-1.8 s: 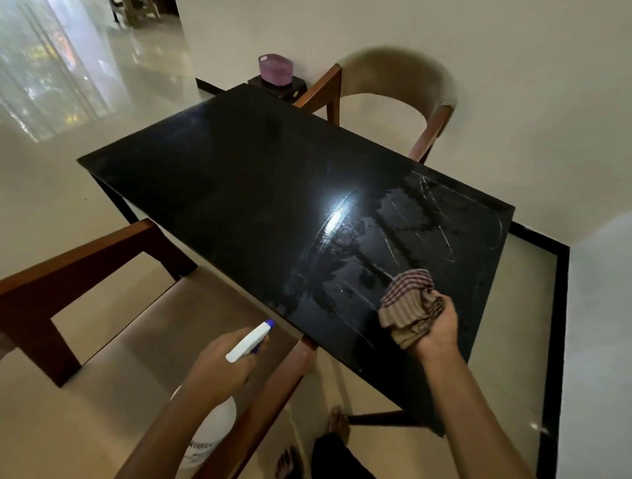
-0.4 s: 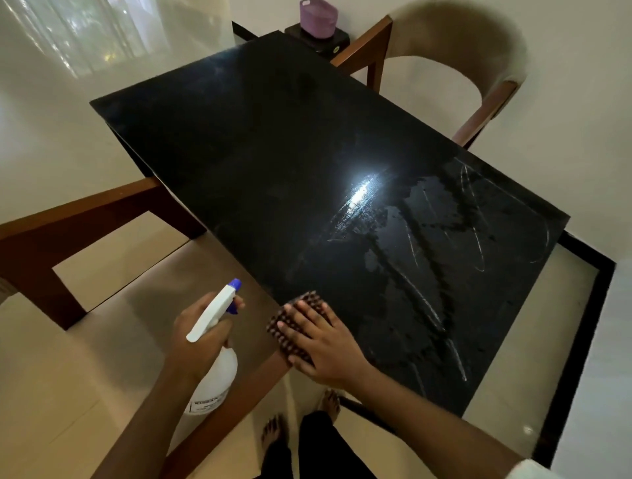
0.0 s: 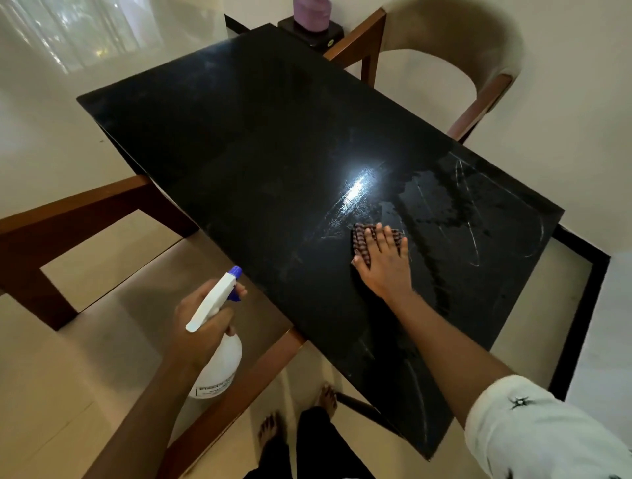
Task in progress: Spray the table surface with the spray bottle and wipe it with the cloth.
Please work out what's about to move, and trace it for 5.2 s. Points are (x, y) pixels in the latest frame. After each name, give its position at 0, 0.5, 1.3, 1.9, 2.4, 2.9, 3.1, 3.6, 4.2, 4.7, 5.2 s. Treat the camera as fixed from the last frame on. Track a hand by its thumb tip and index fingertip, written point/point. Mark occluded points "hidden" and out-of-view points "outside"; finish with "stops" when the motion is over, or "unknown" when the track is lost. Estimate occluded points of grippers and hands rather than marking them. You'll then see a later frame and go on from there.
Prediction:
white spray bottle with blue nozzle: (216, 343) (229, 319) (292, 251) (341, 228) (341, 229) (371, 223) (389, 211) (407, 190) (404, 186) (397, 190) (403, 187)
checked cloth: (375, 244) (350, 262) (418, 206) (404, 197) (394, 220) (420, 207) (436, 191) (425, 193) (424, 190) (450, 139) (468, 153)
left hand: (235, 307)/(237, 286) (246, 283)/(258, 265) (299, 225)/(279, 201) (333, 208)/(330, 185) (342, 204)/(317, 190) (365, 205)/(359, 183) (380, 195)/(385, 170) (407, 172)/(400, 154) (405, 170)/(398, 158) (403, 174)/(387, 174) (410, 166)/(388, 166)
right hand: (359, 254)/(373, 230) (338, 279)/(344, 252) (405, 216)/(414, 198) (397, 208)/(393, 190) (391, 239)/(379, 215) (417, 226)/(406, 205) (432, 203)/(423, 185) (426, 213)/(412, 193) (424, 209)/(410, 190) (435, 148)/(437, 133) (456, 162)/(456, 146)

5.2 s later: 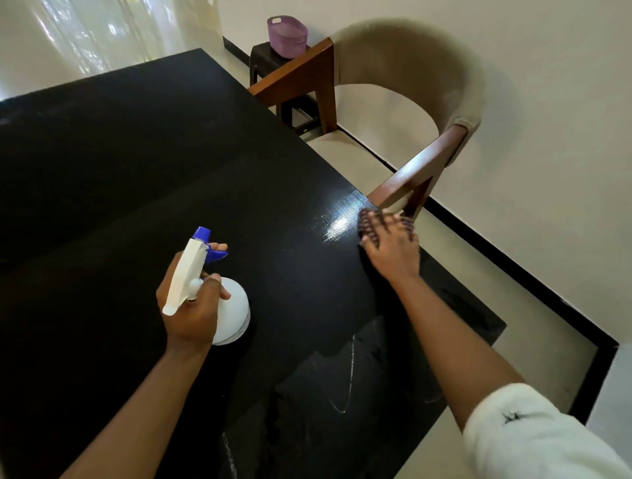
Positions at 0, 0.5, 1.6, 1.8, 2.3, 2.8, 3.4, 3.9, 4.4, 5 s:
white spray bottle with blue nozzle: (216, 295) (213, 297) (214, 296) (225, 313) outside (364, 470) (343, 404) (349, 393) (333, 383) (334, 388)
checked cloth: (385, 227) (326, 282) (422, 209) (482, 252) (551, 361) (523, 313) (442, 306) (427, 297) (458, 328) (421, 361)
left hand: (221, 269)/(211, 258) (215, 271)/(197, 244) (219, 276)/(206, 264) (235, 277)/(234, 242) (393, 407)/(384, 372) (421, 381)/(408, 361) (340, 367)/(339, 335) (334, 364)/(346, 341) (333, 364)/(312, 342) (331, 363)/(312, 348)
right hand: (366, 238)/(375, 216) (312, 300)/(315, 266) (420, 211)/(420, 207) (494, 237)/(479, 238) (585, 344)/(551, 336) (524, 305)/(519, 290) (437, 326)/(425, 290) (419, 318)/(410, 281) (451, 352)/(440, 313) (422, 396)/(398, 350)

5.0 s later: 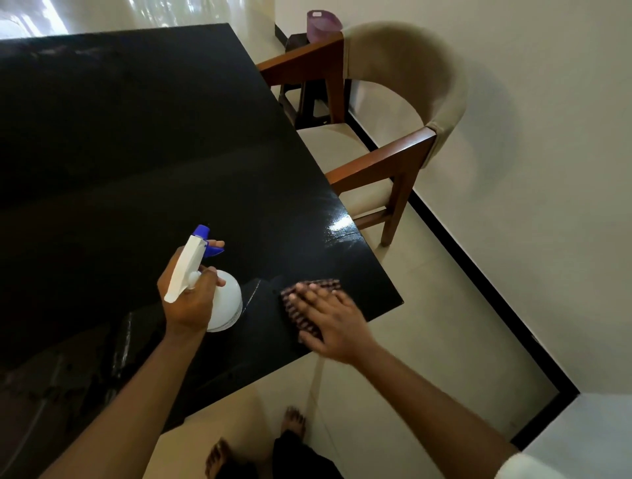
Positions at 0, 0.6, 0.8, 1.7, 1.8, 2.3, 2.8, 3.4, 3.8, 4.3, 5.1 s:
white spray bottle with blue nozzle: (210, 286) (211, 285) (211, 287) (158, 345) (162, 342) (169, 333) (166, 335) outside outside outside outside
checked cloth: (310, 304) (294, 285) (329, 253) (316, 302) (355, 280) (323, 308) (298, 269) (301, 276) (291, 272) (232, 303) (261, 321)
left hand: (215, 269)/(199, 250) (216, 270)/(207, 254) (210, 269)/(203, 255) (155, 305)/(146, 279) (158, 306)/(149, 280) (169, 305)/(153, 282) (165, 309)/(155, 284) (142, 446)/(158, 411) (140, 447)/(145, 444) (74, 467)/(60, 439) (56, 465)/(45, 432)
right hand: (300, 330)/(295, 291) (277, 308)/(277, 271) (306, 267)/(316, 235) (298, 323)/(301, 287) (335, 294)/(345, 263) (306, 331)/(307, 294) (275, 290)/(278, 256) (286, 298)/(286, 264) (274, 291)/(277, 258) (219, 329)/(217, 289) (242, 350)/(248, 309)

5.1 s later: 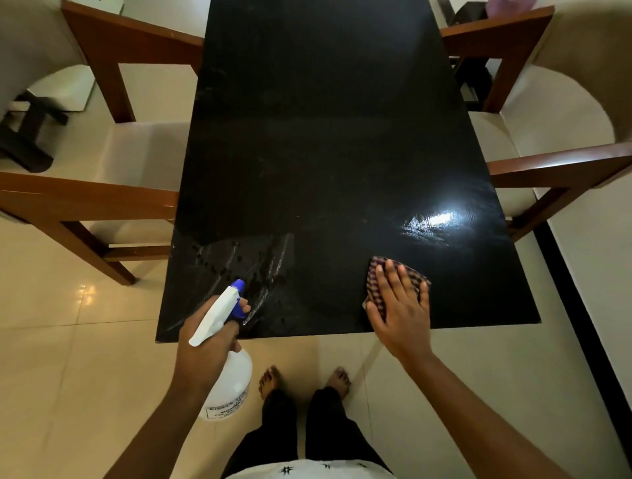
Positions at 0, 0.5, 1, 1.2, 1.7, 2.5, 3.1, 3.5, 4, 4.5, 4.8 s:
white spray bottle with blue nozzle: (225, 360) (209, 364) (178, 381) (175, 384) (152, 402) (123, 418) (75, 410) (79, 394) (86, 407) (100, 403) (116, 387)
checked cloth: (395, 282) (387, 293) (297, 296) (357, 266) (264, 251) (304, 284) (183, 244) (240, 224) (229, 294) (180, 306) (258, 295)
left hand: (235, 324)/(229, 298) (222, 328)/(219, 302) (196, 340)/(191, 315) (193, 344)/(188, 319) (168, 357)/(159, 332) (146, 367)/(151, 344) (93, 363)/(96, 342) (90, 351)/(94, 328) (87, 366)/(100, 342) (96, 367)/(104, 340) (111, 350)/(112, 325)
right hand: (371, 300)/(384, 267) (365, 310)/(376, 279) (273, 322)/(280, 286) (332, 280)/(350, 250) (242, 269)/(253, 235) (279, 303)/(297, 269) (156, 267)/(163, 231) (211, 240)/(231, 207) (205, 324)/(212, 283) (160, 335)/(161, 296) (229, 322)/(244, 286)

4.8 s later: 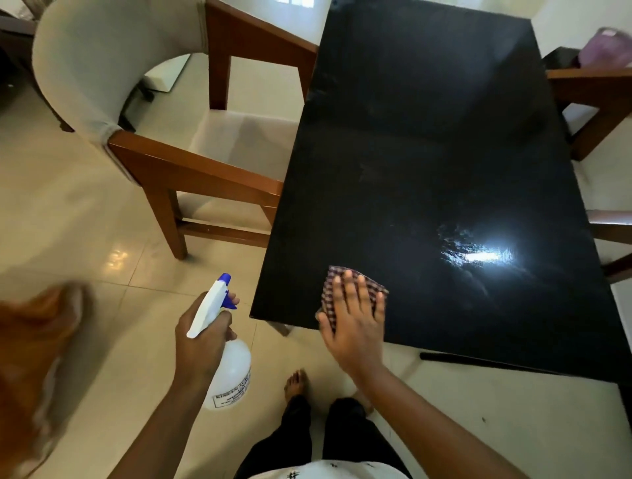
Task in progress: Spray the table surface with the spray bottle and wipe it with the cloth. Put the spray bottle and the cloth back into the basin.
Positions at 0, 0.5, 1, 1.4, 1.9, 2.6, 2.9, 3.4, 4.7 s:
white spray bottle with blue nozzle: (224, 353) (270, 346) (437, 353) outside outside outside outside outside outside
checked cloth: (353, 294) (371, 307) (596, 348) outside outside outside outside outside outside
left hand: (225, 317)/(225, 294) (279, 308)/(291, 297) (459, 319)/(466, 297) outside outside outside outside outside outside
right hand: (323, 314)/(338, 283) (352, 332)/(358, 295) (567, 346)/(580, 325) outside outside outside outside outside outside

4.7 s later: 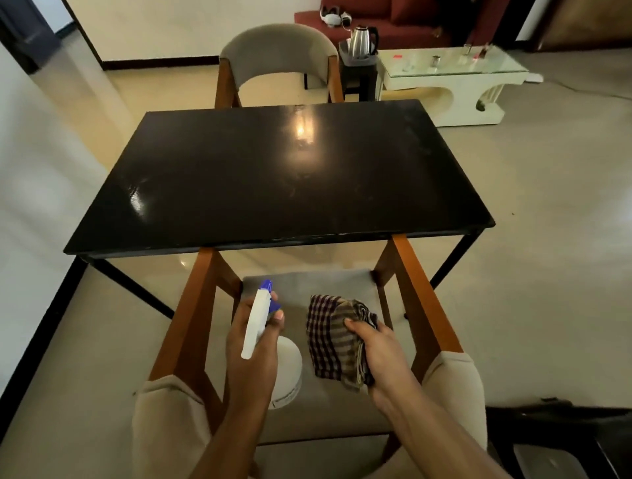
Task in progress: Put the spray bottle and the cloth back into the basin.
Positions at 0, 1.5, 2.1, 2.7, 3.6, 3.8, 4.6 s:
white spray bottle with blue nozzle: (274, 353) outside outside outside outside stops
checked cloth: (341, 339) outside outside outside outside outside outside
left hand: (280, 312)/(256, 299) outside outside outside outside outside outside
right hand: (345, 320)/(344, 310) outside outside outside outside outside outside

